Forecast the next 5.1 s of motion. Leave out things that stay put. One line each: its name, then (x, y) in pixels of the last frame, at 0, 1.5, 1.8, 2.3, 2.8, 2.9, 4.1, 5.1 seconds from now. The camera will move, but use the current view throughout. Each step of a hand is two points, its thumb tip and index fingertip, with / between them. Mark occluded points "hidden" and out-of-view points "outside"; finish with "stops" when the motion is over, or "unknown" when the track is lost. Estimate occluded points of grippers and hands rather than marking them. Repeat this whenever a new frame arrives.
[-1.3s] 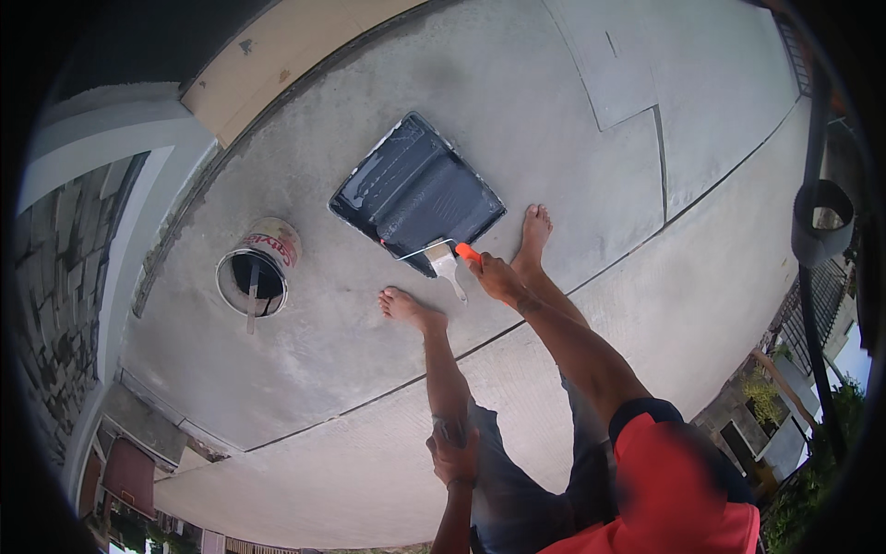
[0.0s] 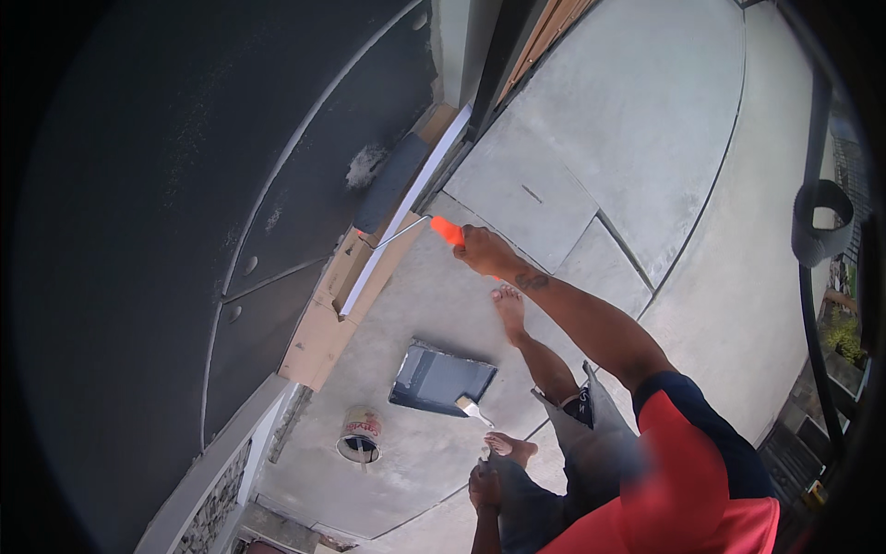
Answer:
paint roller with orange handle: (390, 186) (353, 175) (374, 180) (308, 191) (333, 186) (360, 188) (392, 141) (379, 121)
left hand: (496, 472)/(478, 467) (428, 377)/(403, 357) (435, 371)/(409, 351) (443, 371)/(415, 358) (440, 369)/(416, 356) (439, 372)/(416, 355) (429, 365)/(406, 347) (430, 365)/(409, 347)
right hand: (455, 250)/(467, 243) (428, 277)/(437, 273) (425, 263)/(436, 258) (414, 312)/(432, 301) (415, 289)/(430, 273) (422, 272)/(435, 268) (450, 226)/(459, 227) (460, 236)/(468, 233)

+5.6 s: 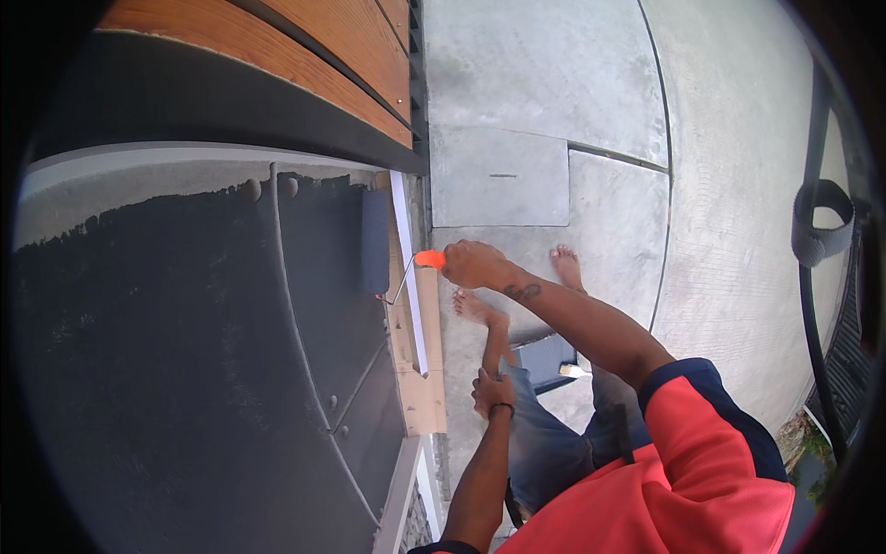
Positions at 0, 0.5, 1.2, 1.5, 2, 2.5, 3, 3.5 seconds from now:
paint roller with orange handle: (375, 242) (381, 217) (374, 218) (372, 219) (363, 225) (370, 221) (393, 268) (384, 258)
right hand: (446, 268)/(455, 268) (430, 225)/(430, 230) (425, 227)/(422, 225) (427, 227)/(426, 224) (435, 236)/(434, 236) (422, 236)/(429, 231) (473, 312)/(481, 302) (437, 276)/(438, 273)

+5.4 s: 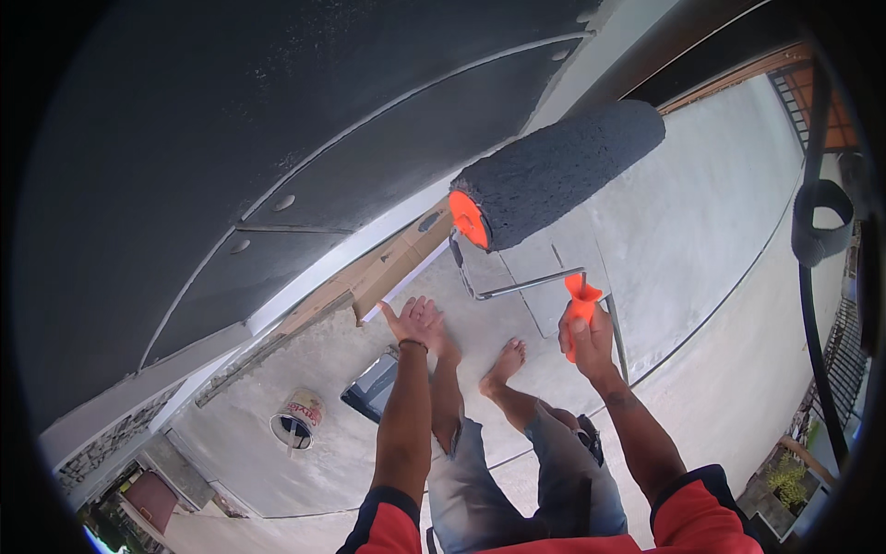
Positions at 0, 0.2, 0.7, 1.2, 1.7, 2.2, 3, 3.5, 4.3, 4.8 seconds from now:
paint roller with orange handle: (556, 173) (582, 266) (572, 273) (557, 286) (554, 292) (547, 284) (538, 278) stops
folded cardboard strip with white edge: (418, 245) (446, 224) (433, 212) (430, 208) stops
flat brown cardboard strip: (316, 303) (316, 303) (316, 303) (316, 303) (316, 303) (316, 303) (316, 303) (309, 305) (378, 300) (379, 297)
left hand: (385, 302)/(412, 301) (387, 275)/(399, 273) (378, 263)/(380, 257) (366, 249)/(376, 247) (390, 287)/(391, 284) (316, 299)/(308, 295) (365, 267)/(376, 260) (327, 291)/(309, 300) (319, 308)/(315, 302) (383, 314)/(394, 317)
right hand: (576, 316)/(564, 313) (586, 382)/(580, 384) (579, 387)/(576, 391) (567, 391)/(567, 394) (561, 395)/(564, 401) (557, 381)/(559, 391) (543, 373)/(546, 382) (543, 376)/(548, 383) (544, 376)/(547, 386) (551, 379)/(553, 388)

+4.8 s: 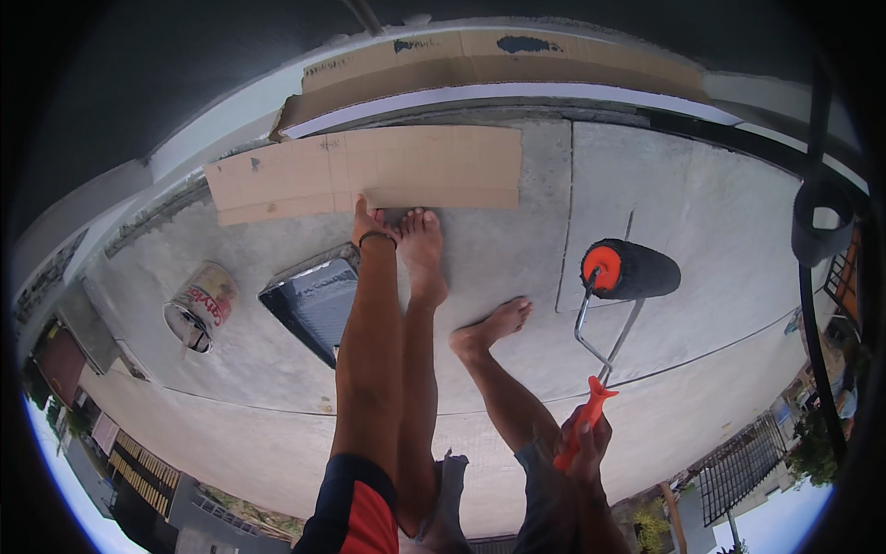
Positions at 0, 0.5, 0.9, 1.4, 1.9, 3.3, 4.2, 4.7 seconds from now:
paint roller with orange handle: (631, 270) (627, 275) (627, 276) (628, 279) (626, 279) (701, 192) hidden hidden
flat brown cardboard strip: (363, 170) (340, 170) (301, 185) (343, 158) (340, 131) (243, 145) stops
left hand: (357, 195)/(370, 202) (338, 186)/(329, 179) (326, 198)/(317, 187) (327, 182)/(317, 169) (310, 144)/(309, 138) (377, 435)/(372, 420) (376, 447)/(352, 417) (356, 442)/(339, 418)
right hand: (587, 421)/(575, 424) (583, 422)/(571, 425) (583, 420)/(569, 425) (584, 419)/(569, 426) (582, 420)/(568, 426) (614, 476)/(632, 440) unknown

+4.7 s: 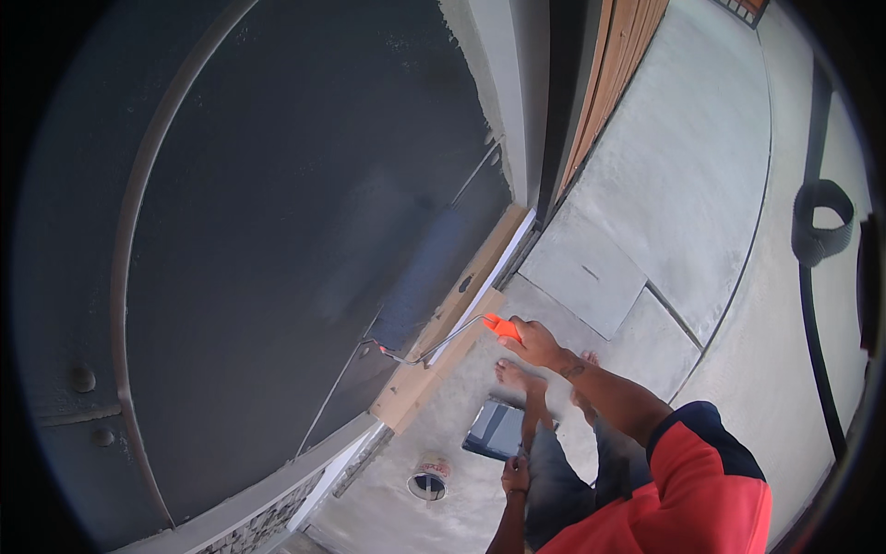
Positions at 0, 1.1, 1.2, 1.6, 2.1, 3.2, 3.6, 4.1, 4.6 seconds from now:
paint roller with orange handle: (421, 277) (359, 144) (327, 133) (354, 161) (307, 74) (415, 179) (461, 230) (414, 279) (320, 252)
left hand: (524, 457)/(516, 457) (510, 452)/(499, 452) (512, 453)/(501, 452) (514, 451)/(502, 451) (513, 446)/(503, 446) (558, 453)/(537, 449) (565, 463)/(539, 458) (559, 463)/(535, 460) (522, 483)/(514, 480)
right hand: (498, 341)/(510, 329) (488, 250)/(507, 241) (484, 250)/(499, 240) (474, 266)/(486, 256) (450, 214)/(458, 227) (495, 255)/(505, 254) (517, 296)/(526, 292) (471, 331)/(480, 320) (410, 340)/(428, 320)

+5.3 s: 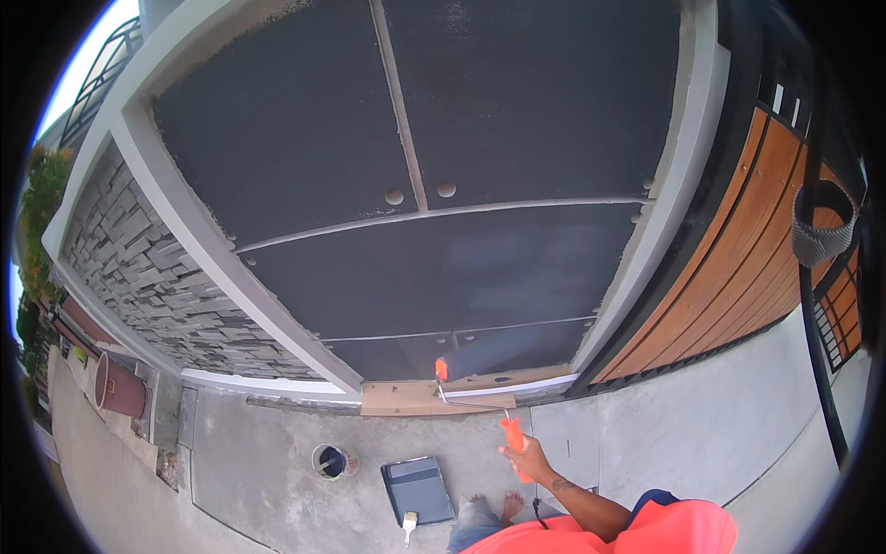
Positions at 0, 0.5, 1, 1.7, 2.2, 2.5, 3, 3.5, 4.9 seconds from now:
paint roller with orange handle: (509, 349) (461, 192) (513, 6) (521, 90) (590, 101) (552, 16) (534, 2) (523, 16) (502, 164)
right hand: (501, 449)/(508, 450) (483, 350)/(491, 347) (518, 125)/(519, 156) (544, 228)/(559, 248) (564, 289)/(569, 297) (578, 146)/(563, 175) (581, 121)/(577, 153) (562, 148)/(557, 178) (510, 284)/(511, 294)

